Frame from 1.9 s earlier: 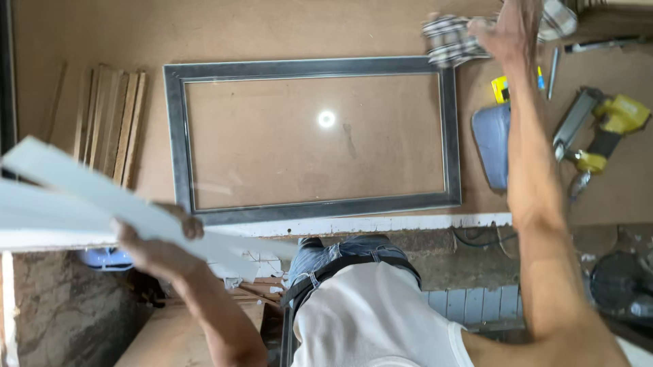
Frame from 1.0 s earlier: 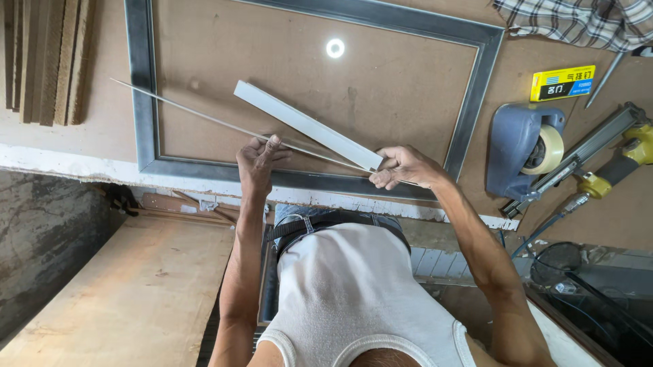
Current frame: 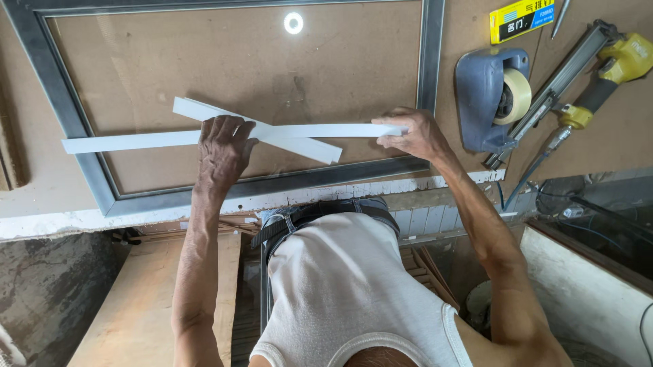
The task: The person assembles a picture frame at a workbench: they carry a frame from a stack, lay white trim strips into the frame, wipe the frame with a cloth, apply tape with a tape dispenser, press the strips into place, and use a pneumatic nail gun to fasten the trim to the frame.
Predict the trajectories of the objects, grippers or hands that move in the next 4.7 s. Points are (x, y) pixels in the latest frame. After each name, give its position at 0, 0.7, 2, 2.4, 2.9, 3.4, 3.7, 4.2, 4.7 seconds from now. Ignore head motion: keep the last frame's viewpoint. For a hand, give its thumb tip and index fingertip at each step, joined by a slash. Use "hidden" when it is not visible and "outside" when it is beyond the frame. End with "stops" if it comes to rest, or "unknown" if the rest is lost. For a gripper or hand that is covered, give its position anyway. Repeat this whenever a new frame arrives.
long white trim strip: (235, 136) (251, 134) (241, 37) (234, 20) stops
long white trim strip: hidden hidden (261, 126) (257, 128) (251, 124) (254, 163) (253, 176) (260, 180) (260, 180)
short white trim strip: (260, 131) (262, 135) (261, 136) (261, 136) (267, 139) (259, 173) (265, 180) (270, 176) (410, 85)
left hand: (259, 140)/(253, 122) (262, 145)/(257, 127) (207, 44)/(186, 24) (211, 55)/(185, 41) (264, 146)/(273, 134) (258, 179)/(258, 166) (260, 184)/(255, 175) (262, 179)/(257, 179) (292, 194)/(301, 177)
right hand: (379, 145)/(375, 122) (386, 142)/(384, 120) (409, 36)/(425, 11) (404, 115)/(408, 97) (403, 117)/(401, 109) (403, 149)/(399, 145) (356, 167)/(357, 153) (327, 181)/(327, 176) (411, 139)/(403, 141)

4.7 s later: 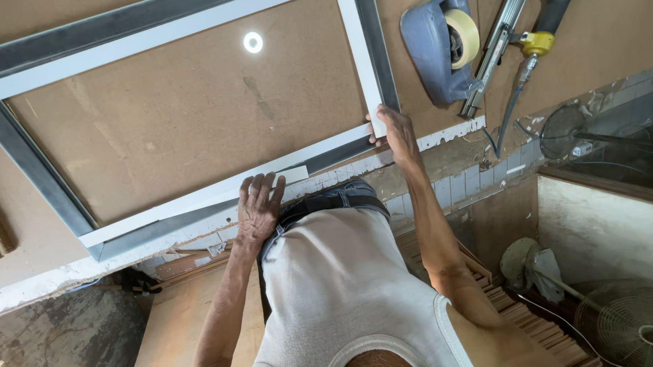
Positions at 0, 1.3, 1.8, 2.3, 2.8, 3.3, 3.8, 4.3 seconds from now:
long white trim strip: (230, 187) (225, 171) (246, 177) stops
short white trim strip: (233, 194) (135, 94) (68, 175) stops
left hand: (278, 197)/(282, 177) (181, 182)/(141, 175) (179, 211)/(172, 215) (288, 150)/(283, 129) (437, 118)/(455, 75) (429, 115)/(449, 89) (432, 115)/(447, 93) (420, 112)/(415, 98)
right hand: (380, 111)/(374, 115) (225, 155)/(219, 140) (179, 197)/(170, 174) (472, 102)/(472, 91) (438, 99)/(432, 95) (444, 119)/(441, 108) (438, 117)/(440, 115) (454, 103)/(421, 93)

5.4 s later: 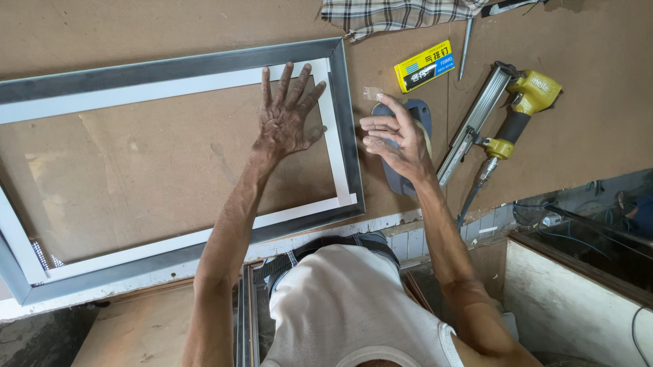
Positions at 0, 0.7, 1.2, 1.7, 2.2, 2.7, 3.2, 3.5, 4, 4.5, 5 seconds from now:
short white trim strip: (334, 135) (336, 146) (336, 148) (336, 149) (334, 135) stops
piece of clear tape: (371, 94) (358, 120) (349, 136) (378, 162) (368, 91) (322, 66) (320, 68) (318, 67) hidden hidden hidden
right hand: (368, 140)/(384, 95) (378, 105)/(379, 98) (360, 172)/(364, 138) (369, 200)/(384, 164) (379, 105)/(375, 91) (323, 65)/(324, 61) (321, 67)/(323, 63) (326, 64)/(320, 48) (437, 120)/(448, 88) (435, 171)/(435, 156) (417, 170)/(412, 167)

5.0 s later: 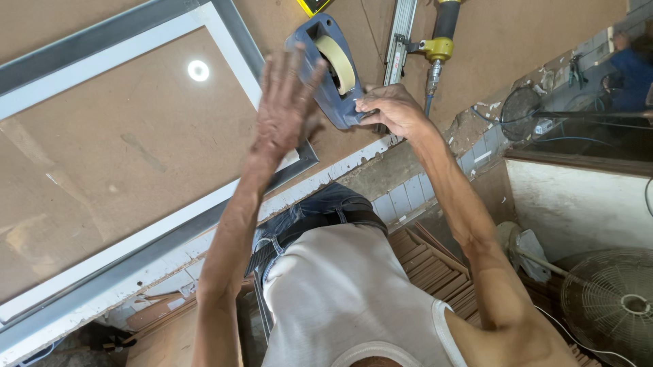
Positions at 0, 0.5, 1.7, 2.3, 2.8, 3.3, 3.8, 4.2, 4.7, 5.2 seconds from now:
piece of clear tape: hidden (365, 111) (366, 115) (318, 155) (324, 143) (314, 155) (316, 170) (301, 173) stops
left hand: (326, 125)/(318, 58) (353, 138)/(368, 103) (360, 157)/(365, 140) (313, 169)/(313, 166) (276, 161)/(291, 145) (274, 180)/(285, 158) (277, 172)/(289, 166) (277, 177)/(295, 149) (275, 177)/(295, 151) (277, 175)/(295, 170)
right hand: (363, 103)/(358, 103) (369, 131)/(364, 120) (365, 162)/(367, 148) (316, 194)/(326, 168) (318, 168)/(328, 144) (304, 180)/(322, 151) (315, 197)/(317, 176) (307, 192)/(301, 179) (308, 190)/(299, 179) (308, 187)/(299, 176)

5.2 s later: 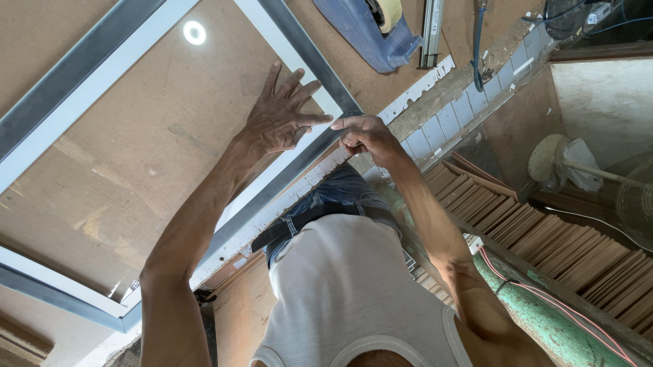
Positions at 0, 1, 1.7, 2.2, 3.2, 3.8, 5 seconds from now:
short white trim strip: (55, 279) (55, 279) (55, 279) (55, 279) (55, 279) (22, 283) (29, 280)
left hand: (313, 131)/(330, 122) (328, 120)/(330, 113) (366, 109)/(346, 80) (382, 82)/(400, 32) (239, 132)/(225, 117) (28, 194)/outside (22, 206)/outside
right hand: (347, 137)/(335, 128) (393, 164)/(388, 155) (401, 23)/(394, 26) (403, 55)/(398, 44) (280, 127)/(247, 115) (57, 213)/outside (78, 240)/(9, 208)

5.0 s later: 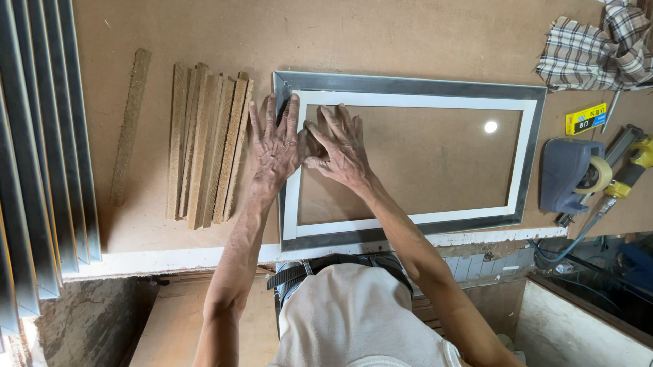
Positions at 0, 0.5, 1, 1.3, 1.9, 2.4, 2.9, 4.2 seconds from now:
short white trim strip: (294, 168) (291, 167) (303, 179) (307, 179) (305, 172) (302, 166) (301, 165) (297, 168)
piece of clear tape: hidden hidden hidden hidden (299, 111) (296, 99) (301, 92) (304, 96)
left hand: (308, 120)/(293, 80) (296, 119)/(288, 80) (308, 149)/(295, 114) (309, 147)/(298, 114) (309, 171)/(297, 113) (295, 160)/(292, 101) (314, 165)/(299, 94) (309, 85)/(309, 87)
right hand: (297, 164)/(300, 115) (291, 168)/(297, 121) (310, 172)/(306, 120) (300, 172)/(298, 121) (297, 176)/(301, 108) (290, 173)/(293, 118) (293, 166)/(297, 112) (286, 161)/(292, 113)

